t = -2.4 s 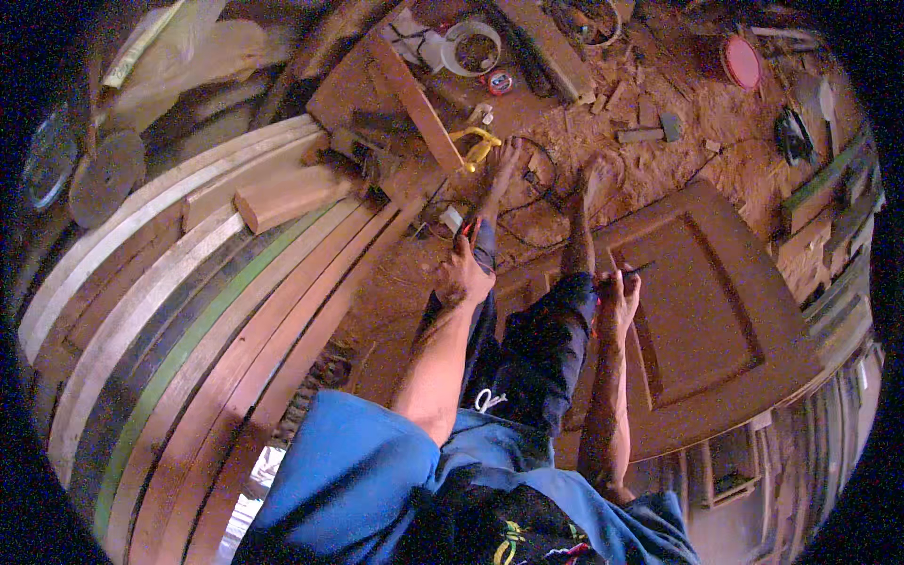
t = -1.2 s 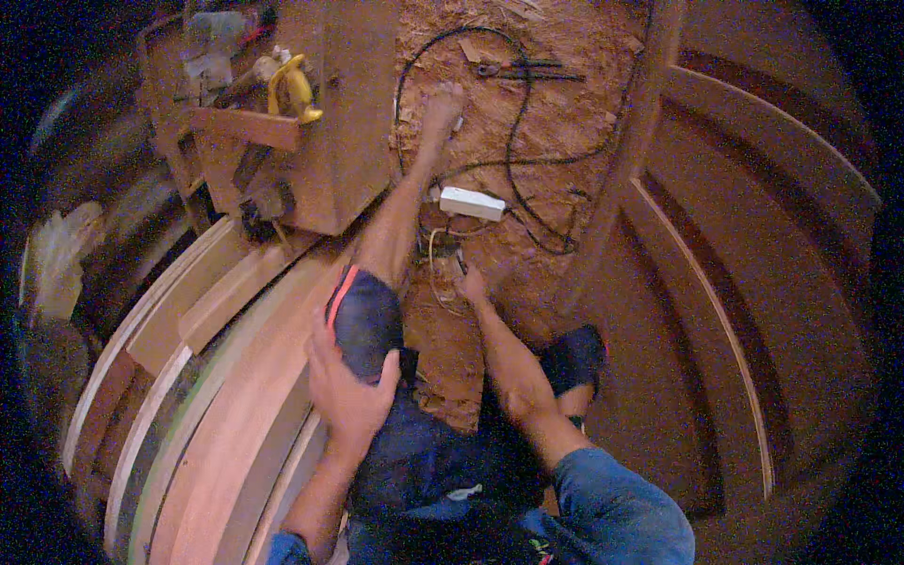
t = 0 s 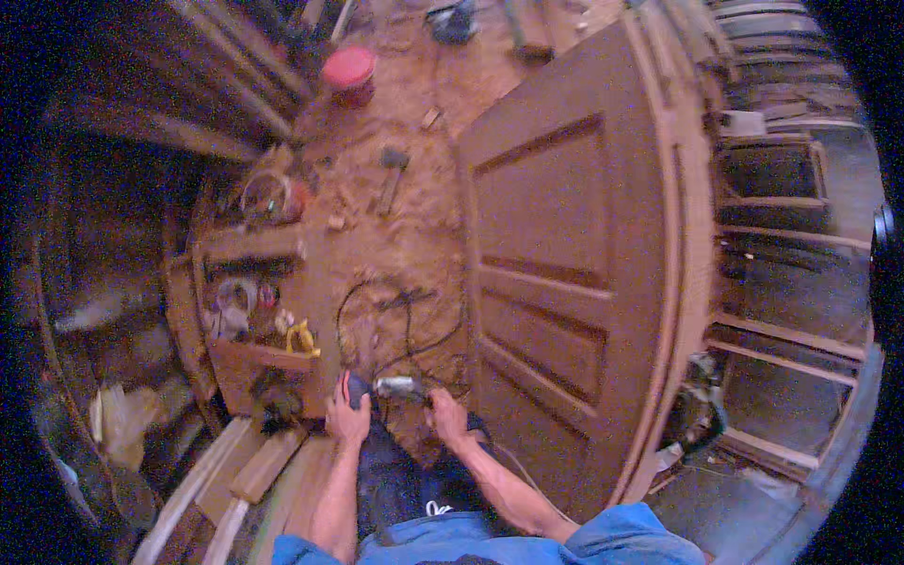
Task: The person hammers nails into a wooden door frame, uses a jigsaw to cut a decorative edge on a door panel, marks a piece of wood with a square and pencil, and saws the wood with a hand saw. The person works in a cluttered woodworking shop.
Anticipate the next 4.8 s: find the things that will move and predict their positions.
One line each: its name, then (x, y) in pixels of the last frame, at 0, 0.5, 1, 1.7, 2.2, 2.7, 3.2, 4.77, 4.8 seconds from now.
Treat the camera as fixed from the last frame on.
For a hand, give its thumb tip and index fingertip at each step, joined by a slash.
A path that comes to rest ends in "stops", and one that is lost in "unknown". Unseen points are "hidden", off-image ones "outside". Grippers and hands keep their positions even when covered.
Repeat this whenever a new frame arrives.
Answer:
metal try square with black handle: (401, 386) (451, 332) (560, 79) (603, 52) (605, 51) (603, 49) (600, 42) (585, 7) (578, 1)
black pencil: hidden hidden hidden hidden hidden hidden (686, 13) (715, 23) (722, 30)
left hand: (368, 399)/(337, 379) (471, 405)/(453, 379) (638, 159)/(600, 132) (653, 93)/(612, 57) (657, 75)/(613, 51) (660, 70)/(614, 47) (668, 66)/(614, 44) (611, 23)/(585, 11) (603, 13)/(581, 5)
right hand: (427, 407)/(431, 395) (505, 366)/(497, 340) (624, 130)/(617, 139) (641, 63)/(649, 75) (644, 61)/(647, 73) (646, 60)/(646, 70) (672, 4)/(672, 21) (713, 11)/(707, 24) (724, 18)/(717, 31)

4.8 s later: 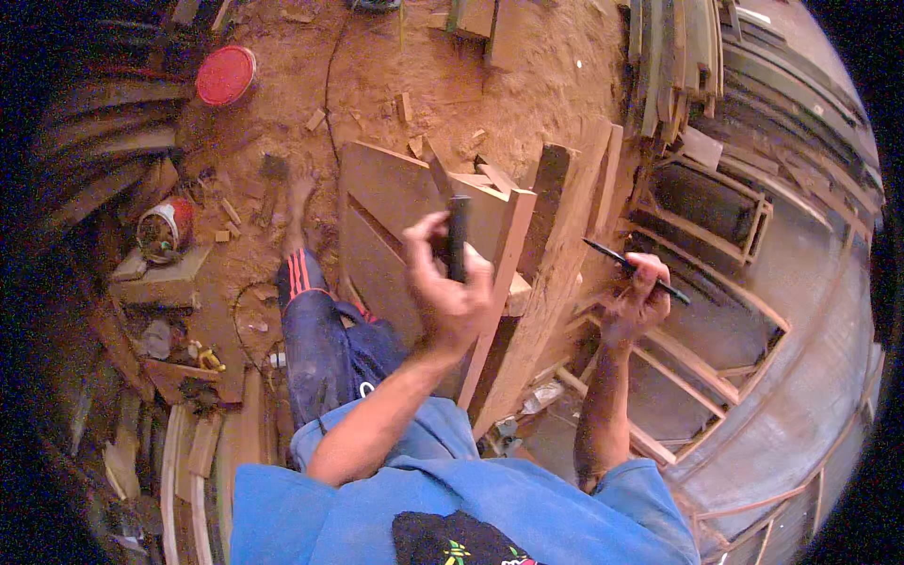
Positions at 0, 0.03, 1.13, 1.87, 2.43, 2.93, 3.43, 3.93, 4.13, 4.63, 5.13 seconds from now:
metal try square with black handle: (451, 202) (437, 206) (531, 223) (530, 223) (530, 223) (522, 224) (517, 220) (435, 185) (219, 214) (277, 352) (200, 362)
black pencil: (636, 271) (638, 280) (628, 313) (617, 284) (614, 268) (572, 218) (564, 234) (517, 388) (471, 372) (332, 330) (261, 298)
left hand: (469, 248)/(443, 216) (459, 246)/(435, 220) (495, 236)/(479, 241) (499, 236)/(483, 242) (497, 238)/(483, 246) (501, 237)/(479, 233) (492, 236)/(480, 237) (348, 250)/(376, 243) (194, 308)/(218, 298) (311, 370)/(295, 361) (231, 353)/(221, 358)
right hand: (648, 260)/(629, 255) (654, 273)/(635, 266) (647, 321)/(634, 310) (638, 289)/(621, 276) (637, 273)/(623, 261) (577, 215)/(570, 216) (544, 216)/(550, 218) (530, 386)/(511, 371) (477, 366)/(463, 357) (340, 341)/(341, 343) (267, 307)/(267, 301)

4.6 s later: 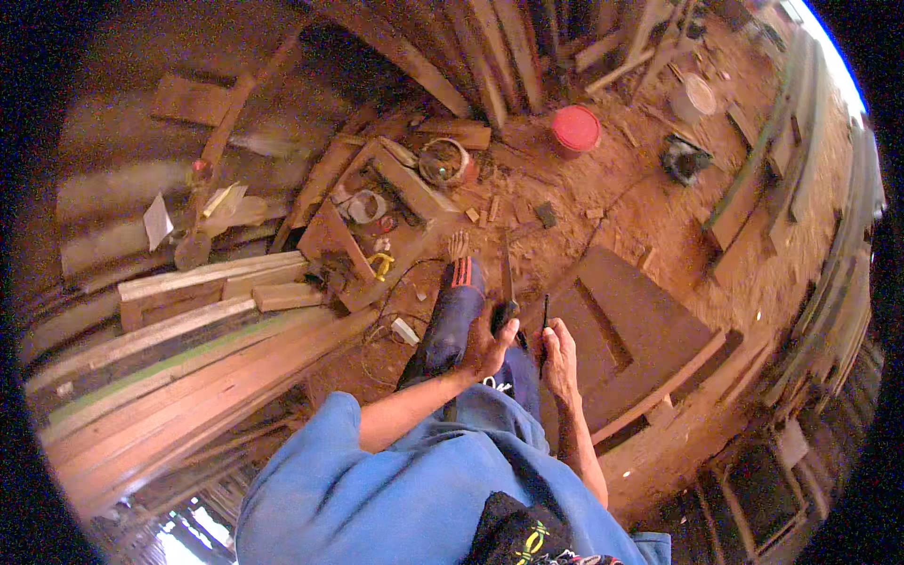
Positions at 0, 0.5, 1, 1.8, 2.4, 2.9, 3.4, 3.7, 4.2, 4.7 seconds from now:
metal try square with black handle: (507, 290) (367, 252) (354, 265) hidden hidden hidden hidden hidden hidden hidden
black pencil: (545, 316) (473, 268) hidden hidden hidden hidden hidden hidden hidden hidden
hand saw: hidden hidden hidden hidden hidden hidden hidden hidden (619, 115) (836, 228)
left hand: (517, 320)/(506, 307) (399, 274)/(383, 268) (378, 272)/(363, 270) (328, 62)/(319, 53) (303, 37)/(306, 28) (293, 38)/(300, 26) (304, 46)/(310, 39) (276, 11)/(279, 7) unknown
right hand: (546, 326)/(536, 331) (472, 277)/(473, 274) (408, 261)/(411, 256) (495, 329)/(502, 321) (459, 348)/(466, 345) (461, 353)/(467, 352) (462, 334)/(471, 334) (473, 297)/(503, 297) (528, 252)/(595, 249) (643, 256)/(652, 245)

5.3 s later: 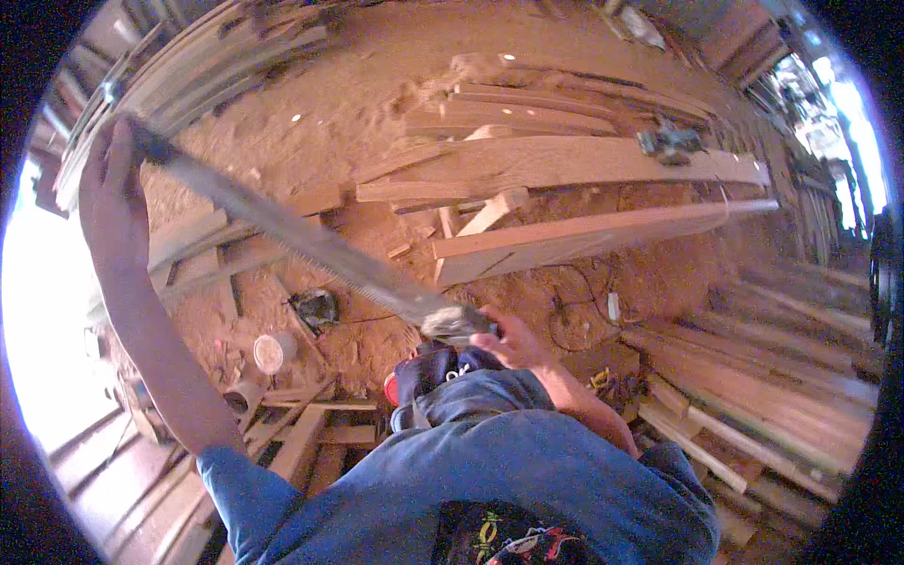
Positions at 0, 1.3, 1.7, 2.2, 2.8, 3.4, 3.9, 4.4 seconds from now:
hand saw: (318, 247) (546, 390) (648, 359) (583, 335) (468, 333) (456, 333) (457, 336) (460, 342)
left hand: (132, 131)/(122, 114) (434, 274)/(424, 257) (425, 258)/(422, 261) (434, 251)/(433, 254) (438, 249)/(433, 250) (428, 238)/(424, 241) (429, 230)/(420, 228) (432, 226)/(424, 235)
right hand: (470, 345)/(469, 324) (565, 401)/(557, 404) (637, 399)/(647, 405) (555, 454)/(574, 433) (474, 445)/(501, 417) (474, 417)/(487, 394) (469, 415)/(480, 393) (479, 417)/(490, 390)

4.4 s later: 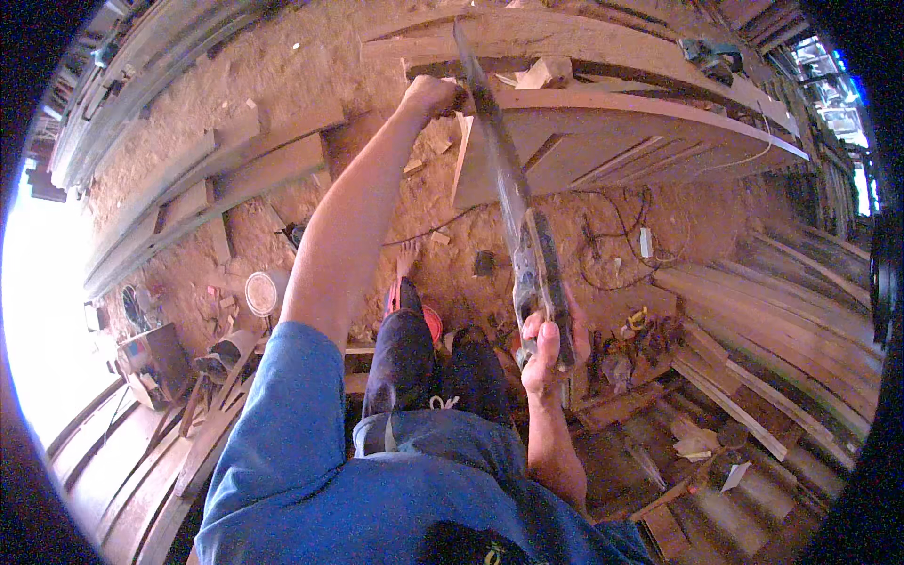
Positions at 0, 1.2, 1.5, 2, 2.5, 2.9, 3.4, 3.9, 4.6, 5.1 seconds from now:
left hand: (465, 96)/(454, 108) (487, 89)/(473, 101) (479, 93)/(466, 99) (479, 81)/(466, 88) (472, 81)/(454, 86) (471, 88)/(455, 94) (472, 86)/(456, 95) (477, 85)/(448, 83) (476, 84)/(450, 85) (472, 83)/(451, 90)
right hand: (549, 323)/(558, 286) (552, 322)/(564, 283) (554, 321)/(565, 281) (556, 324)/(564, 286) (555, 328)/(563, 289) (551, 328)/(559, 291) (546, 340)/(555, 304) (541, 344)/(549, 310) (542, 352)/(543, 327) (538, 350)/(542, 324)

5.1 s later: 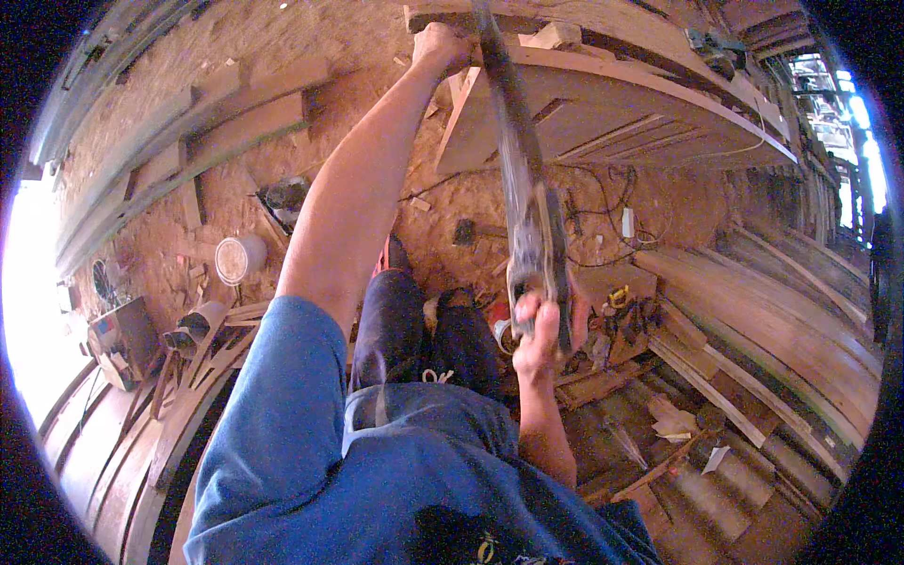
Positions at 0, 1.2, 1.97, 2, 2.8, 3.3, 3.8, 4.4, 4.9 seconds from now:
hand saw: (524, 172) (522, 187) (524, 220) (525, 233) (522, 224) (521, 198) (518, 162) (521, 223) (517, 195)
left hand: (479, 38)/(454, 45) (470, 42)/(462, 40) (477, 56)/(466, 48) (476, 56)/(465, 48) (473, 45)/(461, 40) (471, 45)/(459, 41) (470, 43)/(460, 41) (470, 41)/(462, 42) (471, 48)/(461, 44)
right hand: (550, 314)/(550, 287) (559, 331)/(540, 300) (555, 341)/(538, 322) (557, 346)/(537, 325) (539, 360)/(534, 347) (544, 339)/(538, 320) (541, 333)/(539, 311) (549, 345)/(527, 323) (549, 321)/(525, 310)

